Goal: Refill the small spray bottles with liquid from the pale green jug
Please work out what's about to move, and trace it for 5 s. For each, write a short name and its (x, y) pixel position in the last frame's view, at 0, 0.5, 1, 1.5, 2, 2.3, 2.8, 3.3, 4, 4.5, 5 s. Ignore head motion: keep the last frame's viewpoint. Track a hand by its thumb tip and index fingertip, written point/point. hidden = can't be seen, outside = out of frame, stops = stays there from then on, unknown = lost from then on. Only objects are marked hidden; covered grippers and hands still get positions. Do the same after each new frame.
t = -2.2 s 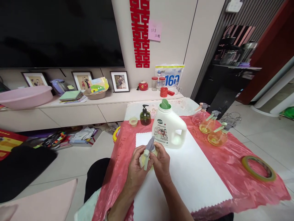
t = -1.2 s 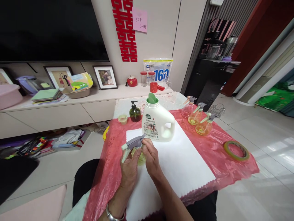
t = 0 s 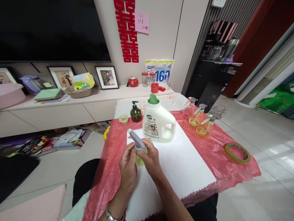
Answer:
left hand: (134, 149)/(134, 144) (139, 150)/(133, 145) (140, 148)/(137, 144) (135, 147)/(135, 145) (140, 149)/(135, 145) (140, 148)/(136, 144) (137, 148)/(135, 145) (135, 146)/(136, 145) (139, 149)/(137, 145) (138, 148)/(140, 144) (135, 148)/(136, 145)
right hand: (138, 150)/(138, 142) (139, 152)/(138, 143) (144, 147)/(138, 139) (139, 148)/(139, 142) (138, 150)/(139, 143) (138, 151)/(139, 142) (141, 148)/(140, 144) (137, 151)/(138, 146) (137, 150)/(137, 143) (141, 149)/(137, 139) (137, 150)/(139, 143)

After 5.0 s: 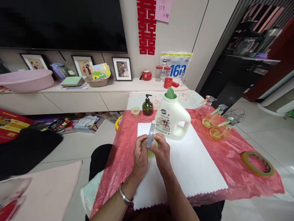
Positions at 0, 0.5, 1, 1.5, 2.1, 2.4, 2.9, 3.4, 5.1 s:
yellow spray bottle with gray trigger head: (151, 145) (150, 143) (150, 143) (150, 143) (151, 143) (151, 143) (154, 148) (167, 154) (230, 146)
left hand: (147, 140)/(148, 138) (153, 143)/(147, 138) (152, 142)/(150, 138) (150, 142)/(150, 137) (153, 141)/(148, 137) (153, 141)/(149, 135) (153, 144)/(152, 137) (162, 151)/(166, 141) (153, 152)/(155, 148)
right hand: (149, 142)/(150, 136) (151, 143)/(150, 137) (151, 144)/(151, 138) (149, 143)/(150, 138) (150, 144)/(152, 141) (146, 150)/(150, 138) (146, 158)/(150, 140) (165, 163)/(172, 142) (234, 153)/(253, 152)

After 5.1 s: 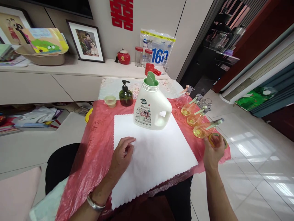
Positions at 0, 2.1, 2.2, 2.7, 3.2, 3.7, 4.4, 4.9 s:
dark green round bottle: (126, 98) (122, 127) (128, 136) (131, 141) stops
black pump head: (125, 84) (115, 113) (124, 123) (130, 132) (131, 131) (129, 129) (127, 130) (157, 115)
roll of yellowish tape: (218, 141) (209, 144) stops
left hand: (132, 146)/(135, 141) (129, 131)/(119, 119) (135, 141)/(124, 125) (141, 145)/(128, 130) (139, 145)/(128, 131) (140, 144)/(129, 131) (140, 146)/(127, 131) (141, 147)/(125, 132)
right hand: (204, 136)/(216, 134) (183, 146)/(185, 145) (182, 146)/(185, 145) (134, 143)/(142, 127) (128, 136)/(143, 118) (125, 138)/(140, 117) (129, 136)/(138, 115) (152, 121)/(160, 109)

